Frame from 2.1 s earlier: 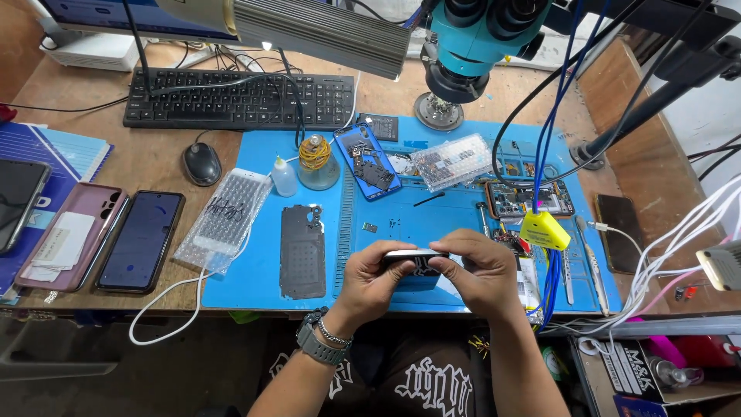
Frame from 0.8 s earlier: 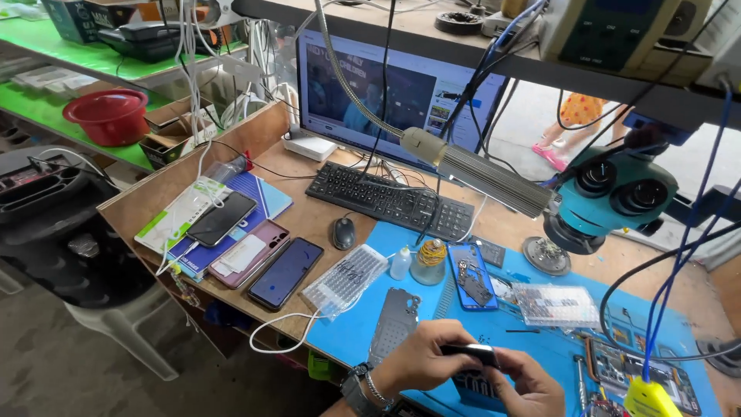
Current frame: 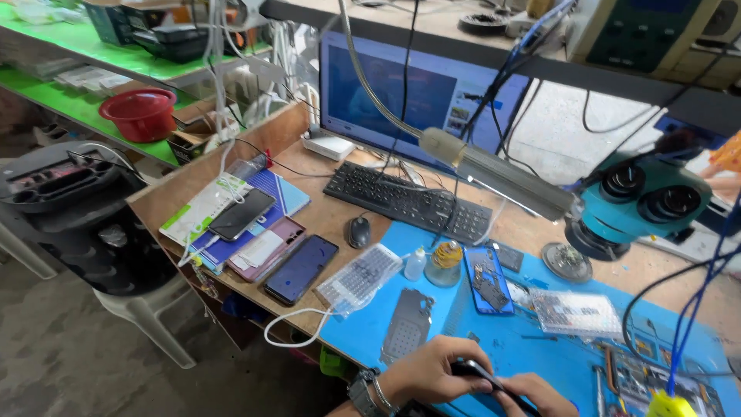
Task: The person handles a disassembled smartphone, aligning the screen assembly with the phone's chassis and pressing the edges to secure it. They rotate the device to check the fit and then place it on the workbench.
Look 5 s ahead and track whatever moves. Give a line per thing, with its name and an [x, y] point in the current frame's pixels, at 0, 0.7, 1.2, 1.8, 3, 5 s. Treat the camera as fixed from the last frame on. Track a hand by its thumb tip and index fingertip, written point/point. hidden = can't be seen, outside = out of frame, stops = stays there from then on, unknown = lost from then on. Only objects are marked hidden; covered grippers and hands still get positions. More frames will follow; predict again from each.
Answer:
disassembled black smartphone: [489, 382] [482, 385] [480, 385] [488, 383] [511, 403] [484, 366]
left hand: [488, 383]/[491, 376] [485, 388]/[487, 377] [485, 389]/[490, 375] [487, 383]/[489, 371] [502, 400]/[503, 394] [486, 371]/[491, 358]
right hand: [496, 387]/[491, 378] [510, 404]/[509, 395] [498, 399]/[497, 384] [515, 404]/[516, 397] [524, 414]/[519, 413] unknown

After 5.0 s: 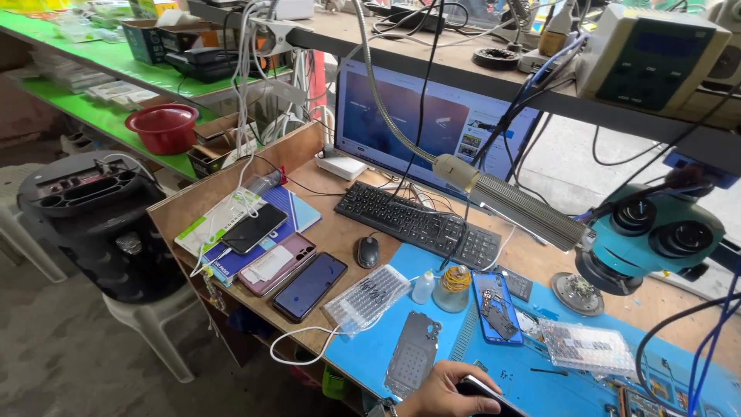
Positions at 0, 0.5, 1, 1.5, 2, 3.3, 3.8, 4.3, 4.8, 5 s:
disassembled black smartphone: [491, 397] [505, 405] outside outside outside outside outside outside outside outside
left hand: [494, 402]/[499, 389] [499, 402]/[501, 389] outside/[507, 411] outside/[566, 408] outside outside [529, 407]/[537, 398] outside outside outside

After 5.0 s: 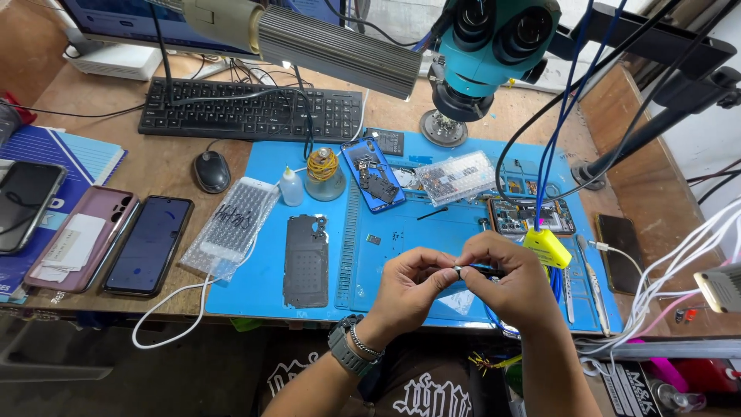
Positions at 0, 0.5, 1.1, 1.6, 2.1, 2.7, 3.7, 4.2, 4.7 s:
disassembled black smartphone: [477, 271] [459, 272] [469, 262] [462, 272] [458, 270] [456, 273] [427, 276] [425, 263] [409, 273]
left hand: [456, 272]/[454, 265] [451, 268]/[453, 261] [451, 269]/[451, 266] [448, 266]/[445, 264] [433, 280]/[432, 269] [438, 280]/[436, 276] [421, 294]/[426, 260] [402, 284]/[400, 271] [414, 285]/[414, 268]
right hand: [464, 271]/[457, 264] [461, 264]/[459, 265] [459, 266]/[459, 261] [455, 259]/[455, 260] [457, 270]/[454, 262] [455, 274]/[455, 269] [437, 272]/[431, 256] unknown

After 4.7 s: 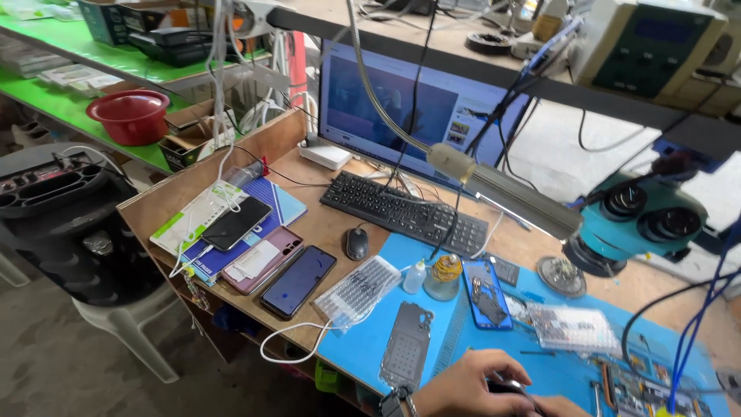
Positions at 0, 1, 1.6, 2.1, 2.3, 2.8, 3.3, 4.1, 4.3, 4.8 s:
disassembled black smartphone: [512, 390] [517, 400] [522, 411] [527, 416] outside outside [514, 408] outside [546, 407] [495, 387]
left hand: [526, 397]/[526, 383] [519, 403]/[520, 394] [514, 408]/[518, 398] [515, 411]/[517, 401] [515, 411]/[517, 402] [513, 411]/[515, 401] [496, 390]/[492, 374] outside/[559, 382] [553, 416]/[560, 401] [485, 380]/[488, 368]
right hand: [512, 407]/[500, 414] [524, 411]/[524, 406] outside outside outside outside outside outside outside [523, 411]/[520, 401]

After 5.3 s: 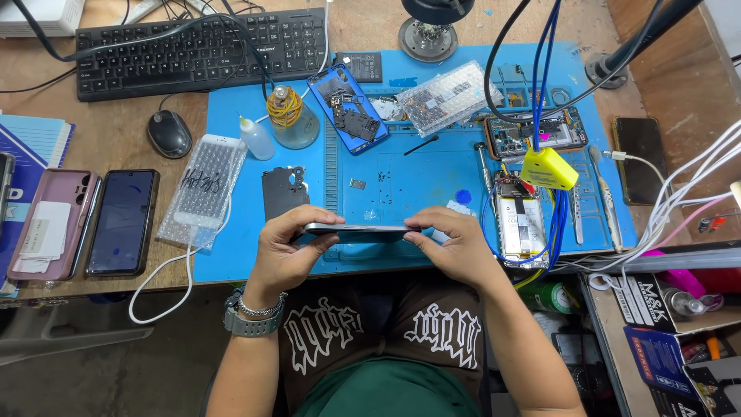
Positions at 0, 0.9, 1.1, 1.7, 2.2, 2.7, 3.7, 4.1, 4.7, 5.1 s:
disassembled black smartphone: [361, 232] [356, 234] [356, 234] [379, 226] [385, 225] [435, 210] [400, 234] stops
left hand: [342, 236]/[336, 221] [335, 237]/[328, 226] [331, 233]/[324, 222] [330, 207]/[342, 208] [343, 212]/[349, 211] [381, 217]/[389, 206] [356, 256]/[367, 241] [363, 257]/[368, 242] [397, 257]/[391, 234] [399, 256]/[391, 234]
right hand: [408, 233]/[404, 224] [420, 233]/[416, 225] [415, 233]/[414, 220] [431, 223]/[428, 237] [440, 222]/[435, 237] [477, 210]/[478, 198] [441, 259]/[437, 234] [435, 259]/[438, 233] stops

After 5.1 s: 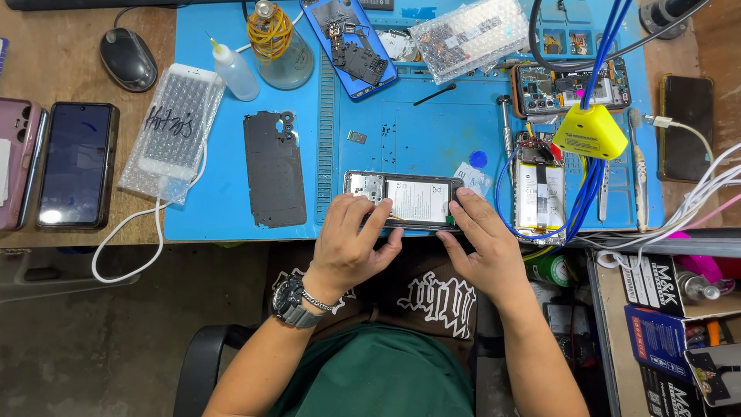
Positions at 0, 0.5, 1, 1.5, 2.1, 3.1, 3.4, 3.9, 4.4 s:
left hand: [398, 226]/[391, 201] [394, 230]/[389, 199] [393, 233]/[386, 183] [387, 231]/[384, 188] [384, 231]/[395, 221] [337, 240]/[341, 180] [341, 236]/[353, 174] [341, 236]/[351, 173] [347, 237]/[354, 174]
right hand: [437, 231]/[446, 206] [438, 231]/[448, 206] [437, 231]/[447, 206] [438, 232]/[448, 206] [437, 231]/[446, 205] [439, 236]/[448, 205] [440, 235]/[445, 208] [651, 203]/[650, 192] [533, 171]/[530, 161]

